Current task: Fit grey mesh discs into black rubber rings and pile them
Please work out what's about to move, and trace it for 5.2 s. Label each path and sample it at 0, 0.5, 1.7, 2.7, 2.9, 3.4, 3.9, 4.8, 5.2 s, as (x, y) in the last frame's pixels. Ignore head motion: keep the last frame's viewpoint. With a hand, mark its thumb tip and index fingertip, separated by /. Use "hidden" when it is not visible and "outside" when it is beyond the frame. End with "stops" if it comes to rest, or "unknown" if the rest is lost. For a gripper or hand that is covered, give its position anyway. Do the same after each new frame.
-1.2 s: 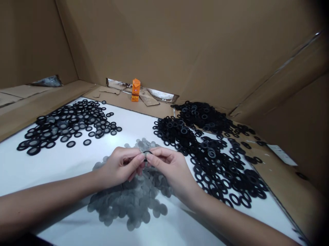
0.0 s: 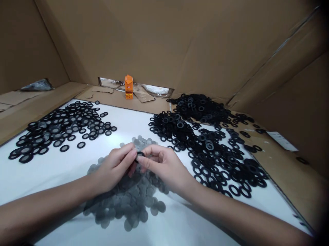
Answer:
black rubber ring with grey mesh: (140, 155) (142, 158) (140, 157) (144, 165) (141, 157) (139, 156) (141, 157) stops
left hand: (137, 151)/(132, 166) (137, 158)/(130, 170) (138, 154)/(133, 170) (141, 164)/(129, 173) (138, 156)/(130, 167) (138, 151)/(131, 165) (139, 153)/(132, 166) (137, 153)/(131, 169) (140, 157)/(131, 173)
right hand: (136, 158)/(139, 163) (140, 158)/(145, 162) (137, 158)/(139, 164) (146, 168)/(145, 172) (138, 160)/(142, 170) (139, 155)/(143, 161) (141, 156)/(142, 163) (139, 157)/(141, 163) (137, 160)/(141, 162)

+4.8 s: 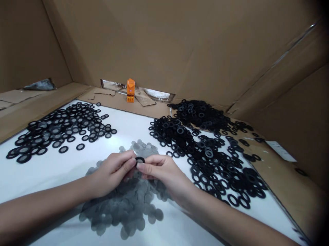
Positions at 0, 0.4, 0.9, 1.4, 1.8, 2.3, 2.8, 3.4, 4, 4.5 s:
left hand: (137, 158)/(130, 174) (139, 162)/(129, 178) (138, 161)/(127, 174) (141, 159)/(130, 178) (138, 158)/(130, 178) (138, 155)/(132, 174) (140, 156)/(137, 162) (138, 158)/(133, 174) (140, 163)/(132, 179) (137, 162)/(127, 175)
right hand: (138, 163)/(141, 169) (137, 165)/(141, 167) (138, 164)/(138, 164) (138, 167)/(139, 168) (138, 163)/(140, 166) (138, 159)/(138, 163) (142, 163)/(142, 164) stops

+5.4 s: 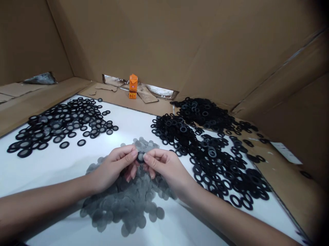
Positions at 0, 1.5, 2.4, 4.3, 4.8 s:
black rubber ring with grey mesh: (141, 156) (141, 160) (141, 159) (136, 147) (134, 140)
left hand: (139, 150)/(135, 166) (143, 158)/(139, 161) (144, 158)/(135, 161) (138, 141)/(133, 154) (133, 137)/(131, 145)
right hand: (142, 153)/(146, 166) (138, 162)/(145, 165) (142, 155)/(145, 165) unknown

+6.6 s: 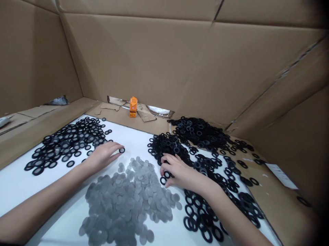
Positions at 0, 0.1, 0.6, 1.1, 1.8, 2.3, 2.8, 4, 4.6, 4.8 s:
black rubber ring with grey mesh: (122, 150) (114, 147) hidden hidden hidden hidden hidden hidden hidden hidden
black rubber ring: (163, 180) (163, 181) (166, 172) (159, 162) (157, 161) (155, 160) (154, 161) (152, 168) (153, 163) (153, 164)
grey mesh disc: hidden hidden hidden (155, 161) (156, 158) (154, 160) (153, 160) (152, 167) (153, 163) (153, 163)
left hand: (120, 153)/(124, 149) (115, 150)/(119, 146) (145, 176)/(146, 170) (155, 160)/(153, 163) (156, 159)/(153, 159) (154, 160)/(149, 169) (153, 162)/(147, 172) (150, 165)/(145, 173) (154, 163)/(150, 169) (152, 164)/(147, 170)
right hand: (164, 184)/(164, 177) (165, 184)/(164, 178) (167, 173)/(166, 172) (159, 161)/(157, 160) (158, 160)/(155, 157) (155, 159)/(155, 162) (152, 161)/(152, 166) (150, 169)/(151, 171) (152, 163)/(153, 166) (152, 165)/(152, 167)

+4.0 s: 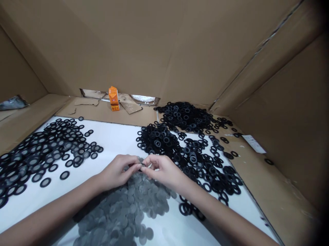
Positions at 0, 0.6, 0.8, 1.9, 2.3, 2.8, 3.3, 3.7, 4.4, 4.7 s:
black rubber ring: (143, 166) (143, 161) (143, 162) (143, 160) (144, 164) (144, 167) (142, 164) (144, 164) (145, 161) (148, 161)
grey mesh disc: (142, 165) (143, 161) (143, 162) (143, 160) (144, 164) (143, 167) (142, 164) (144, 165) (145, 162) (148, 162)
left hand: (140, 164)/(136, 173) (143, 161)/(141, 168) (142, 162)/(137, 170) (140, 157)/(138, 170) (139, 162)/(139, 174) (140, 165)/(136, 175) (138, 163)/(135, 175) (140, 162)/(138, 173) (142, 158)/(138, 169) (144, 159)/(141, 169)
right hand: (141, 169)/(142, 170) (141, 163)/(143, 164) (141, 165)/(143, 165) (143, 160)/(142, 166) (141, 167)/(143, 172) (142, 172)/(143, 175) (141, 168)/(141, 171) (142, 166)/(145, 171) (146, 164)/(145, 169) (149, 164)/(149, 168)

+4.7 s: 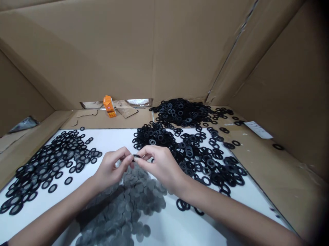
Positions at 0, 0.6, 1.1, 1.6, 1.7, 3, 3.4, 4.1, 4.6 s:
black rubber ring: (136, 157) (137, 159) (136, 158) (134, 161) (134, 161) (109, 166) (95, 170) (96, 163) (101, 167)
grey mesh disc: (136, 158) (137, 160) (136, 158) (134, 162) (134, 162) (109, 166) (95, 170) (96, 163) (101, 168)
left hand: (132, 156)/(131, 166) (135, 157)/(133, 166) (133, 156)/(131, 168) (132, 161)/(126, 172) (131, 162)/(125, 173) (107, 166)/(100, 180) (91, 172)/(87, 186) (93, 161)/(94, 173) (98, 168)/(93, 183)
right hand: (136, 160)/(136, 163) (137, 161)/(138, 165) (135, 155)/(135, 161) (132, 164)/(135, 166) (132, 163)/(135, 165) (103, 169)/(111, 171) (92, 173)/(95, 173) (90, 162)/(98, 167) (96, 170)/(101, 171)

